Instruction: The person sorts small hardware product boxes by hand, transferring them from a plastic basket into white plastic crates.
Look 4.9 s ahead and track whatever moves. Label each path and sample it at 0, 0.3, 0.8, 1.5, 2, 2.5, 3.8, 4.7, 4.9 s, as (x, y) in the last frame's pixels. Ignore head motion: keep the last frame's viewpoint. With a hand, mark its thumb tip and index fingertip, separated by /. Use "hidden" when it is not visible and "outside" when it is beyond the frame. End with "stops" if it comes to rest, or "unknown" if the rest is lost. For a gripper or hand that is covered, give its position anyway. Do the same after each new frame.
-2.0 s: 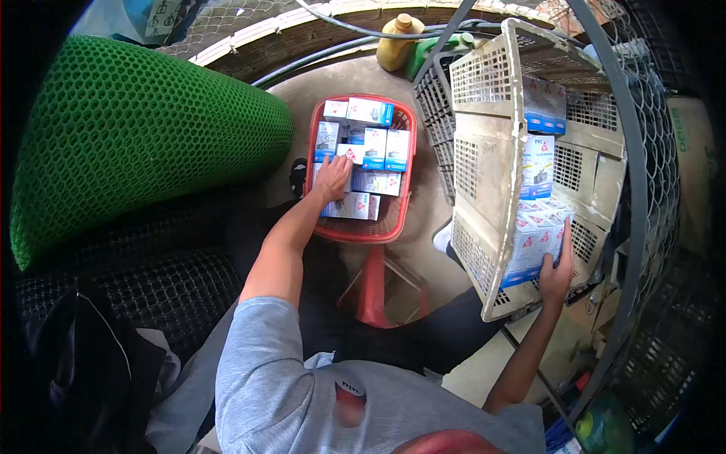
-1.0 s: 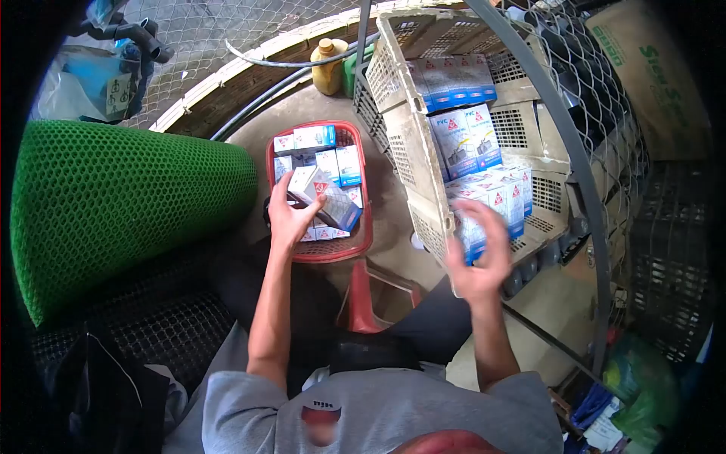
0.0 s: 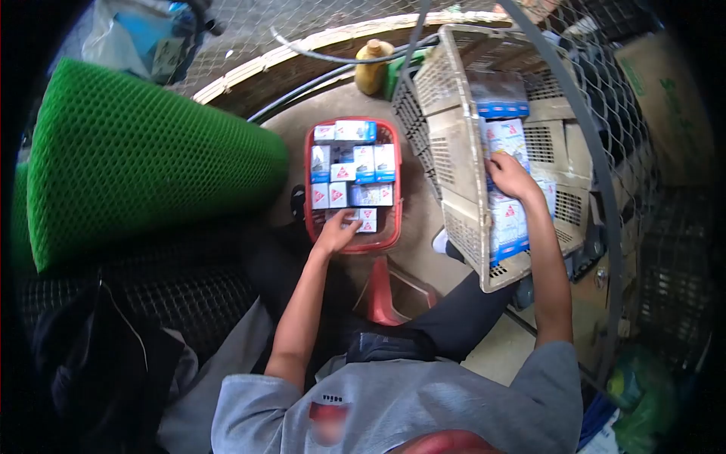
white and blue product box: (492, 165) (491, 161) (488, 155) (483, 147) (486, 153) stops
white and blue product box: (337, 194) (337, 194) (337, 193) (336, 198) (356, 220) (541, 139) (504, 146) stops
white and blue product box: (371, 195) (371, 195) (371, 195) (371, 195) (371, 195) (371, 195) (352, 200) (529, 129) (525, 138)
left hand: (360, 222)/(352, 212) (336, 209)/(335, 188) (338, 203)/(340, 181) (336, 215)/(331, 184) (354, 240)/(332, 125) (366, 188)/(358, 158) (358, 210)/(354, 207) (332, 221)/(326, 207) (334, 207)/(324, 200)
right hand: (486, 161)/(488, 164) (486, 167)/(486, 169) (489, 169)/(496, 175) (485, 168)/(484, 156) (413, 280)/(453, 180) (535, 171)/(570, 130) (497, 216)/(509, 191) (535, 147)/(552, 111) (524, 151)/(535, 121)

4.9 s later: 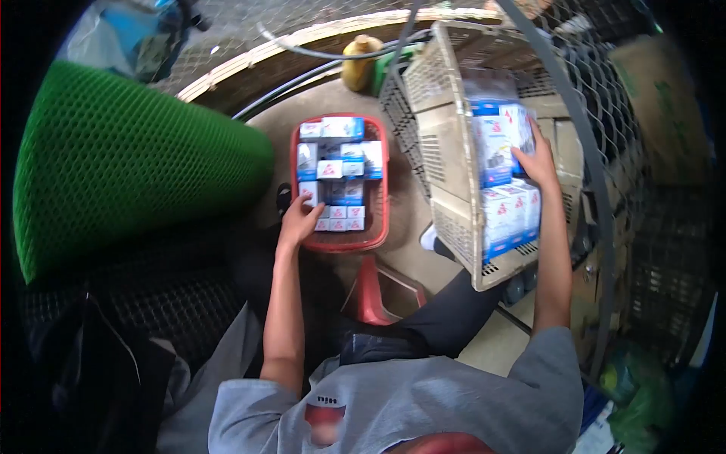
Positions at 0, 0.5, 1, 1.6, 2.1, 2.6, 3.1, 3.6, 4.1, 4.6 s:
white and blue product box: (309, 192) (311, 192) (310, 193) (349, 196) (538, 176) (484, 146) stops
white and blue product box: (329, 169) (329, 169) (329, 169) (329, 169) (329, 169) (329, 169) (326, 168) (329, 157) (327, 180) (465, 189)
left hand: (321, 206)/(311, 199) (316, 202)/(310, 179) (318, 204)/(314, 185) (347, 202)/(308, 158) (361, 202)/(347, 162) (352, 207)/(341, 198) (349, 183)/(348, 146) (334, 176)/(336, 160) (322, 191)/(317, 161) (385, 195)/(384, 153)
right hand: (515, 148)/(526, 119) (521, 165)/(520, 134) (520, 164)/(519, 135) (465, 229)/(488, 183) (518, 207)/(547, 161) (487, 181)/(483, 153) (484, 188)/(493, 157) (488, 185)/(498, 158) (507, 188)/(524, 165) (463, 228)/(520, 169)

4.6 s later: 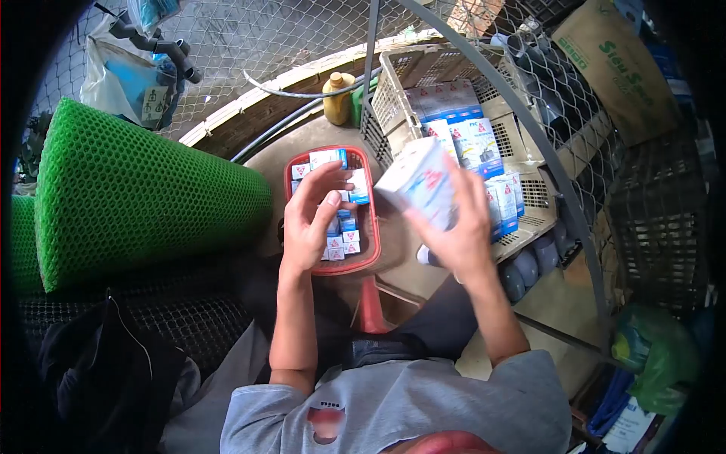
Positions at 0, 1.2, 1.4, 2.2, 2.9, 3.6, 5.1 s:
white and blue product box: (420, 185) (470, 138) (469, 137) (470, 150) stops
white and blue product box: hidden (326, 219) (326, 218) (335, 221) (524, 189) (508, 196) (517, 198)
white and blue product box: (340, 194) (340, 194) (340, 194) (340, 194) (340, 194) (340, 194) (337, 211)
left hand: (342, 193)/(340, 164) (339, 236)/(326, 237) (340, 222)/(317, 224) (326, 221)/(323, 214) (361, 263)/(362, 255) (363, 268)/(363, 261) (340, 215)/(328, 204)
right hand: (417, 215)/(450, 153) (460, 168)/(468, 143) (460, 167)/(468, 141) (460, 189)/(475, 160) (526, 208)/(546, 188) (504, 204)/(519, 176) (493, 229)/(501, 209)

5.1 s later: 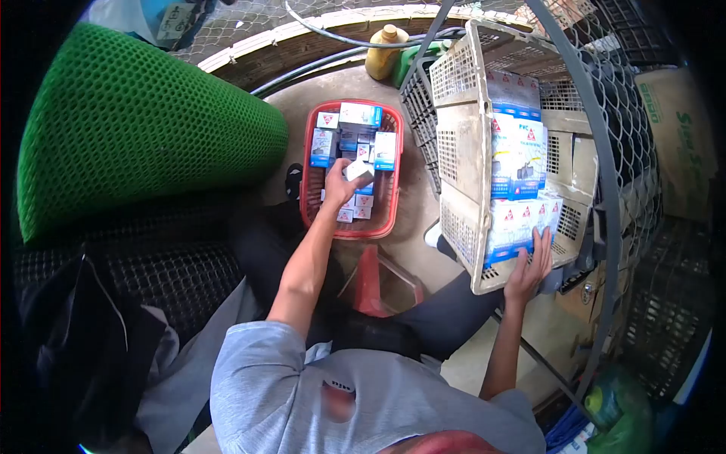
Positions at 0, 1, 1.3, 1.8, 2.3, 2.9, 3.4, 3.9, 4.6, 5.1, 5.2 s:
white and blue product box: (358, 174) (419, 285) (434, 294) (435, 299) (445, 302) (418, 295) (410, 290) (422, 285) (340, 254) (238, 234) (243, 238)
left hand: (361, 178)/(350, 164) (393, 268)/(392, 231) (396, 290)/(404, 246) (400, 294)/(407, 252) (419, 296)/(424, 262) (396, 281)/(399, 256) (387, 272)/(389, 245) (401, 283)/(401, 254) (324, 247)/(343, 228) (214, 235)/(228, 219) (218, 237)/(234, 219)
right hand: (525, 249)/(538, 230) (437, 323)/(460, 270) (449, 326)/(463, 276) (429, 334)/(462, 282) (433, 331)/(477, 294) (416, 317)/(442, 269) (414, 316)/(436, 269) (423, 311)/(448, 267) (496, 256)/(493, 238) (492, 86)/(492, 74) (488, 88)/(490, 78)

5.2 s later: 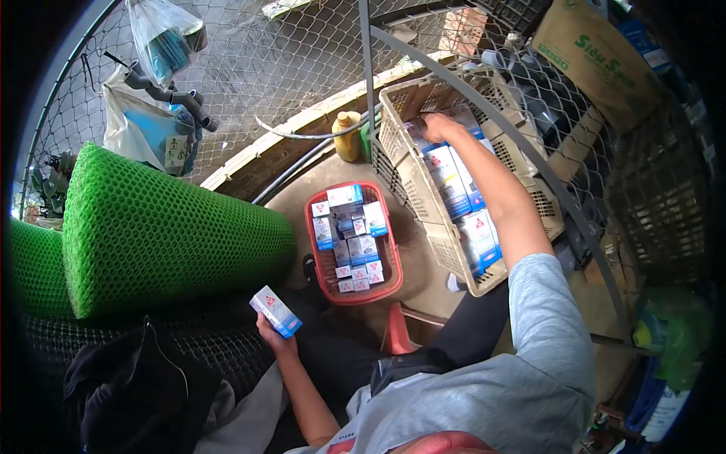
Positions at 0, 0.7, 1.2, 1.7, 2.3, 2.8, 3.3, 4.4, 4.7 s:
white and blue product box: (422, 133) (435, 121) (524, 181) (517, 185) hidden hidden hidden hidden hidden
pair of white and blue product boxes: hidden hidden (451, 128) (451, 128) (444, 128) (443, 129) (434, 133) (481, 185) (481, 236)
right hand: (425, 133)/(426, 124) (438, 121)/(443, 105) (525, 183)/(529, 168) (513, 181)/(515, 164) (440, 138)/(457, 104) (437, 136)/(459, 103) (432, 143)/(443, 129) (482, 211)/(489, 169) (471, 263)/(486, 215)

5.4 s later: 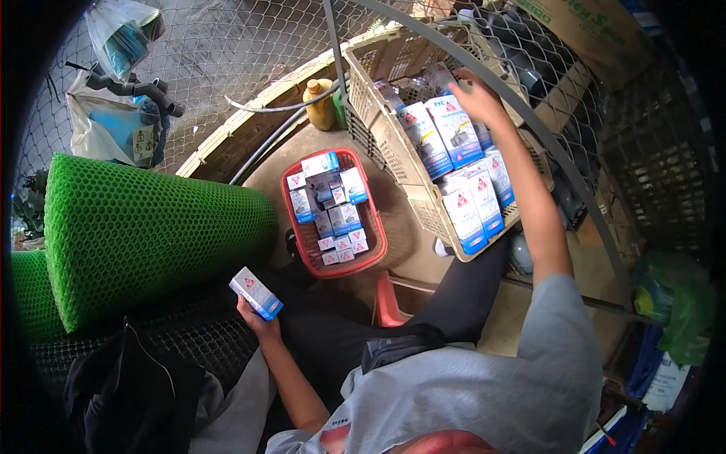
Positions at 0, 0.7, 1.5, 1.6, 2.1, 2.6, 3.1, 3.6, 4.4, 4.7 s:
white and blue product box: (442, 79) (439, 81) (507, 150) (513, 162) (520, 186) stops
white and blue product box: (390, 98) (390, 98) (390, 98) (390, 98) (390, 98) (402, 84) (414, 71) (427, 58) (515, 145) (524, 172)
right hand: (450, 86)/(458, 71) (439, 89)/(449, 75) (505, 166)/(522, 141) (509, 178)/(523, 153) (408, 96)/(411, 77) (386, 107)/(390, 95) (384, 105)/(388, 93) (421, 77)/(439, 50) (510, 142)/(522, 127) (508, 171)/(522, 148)

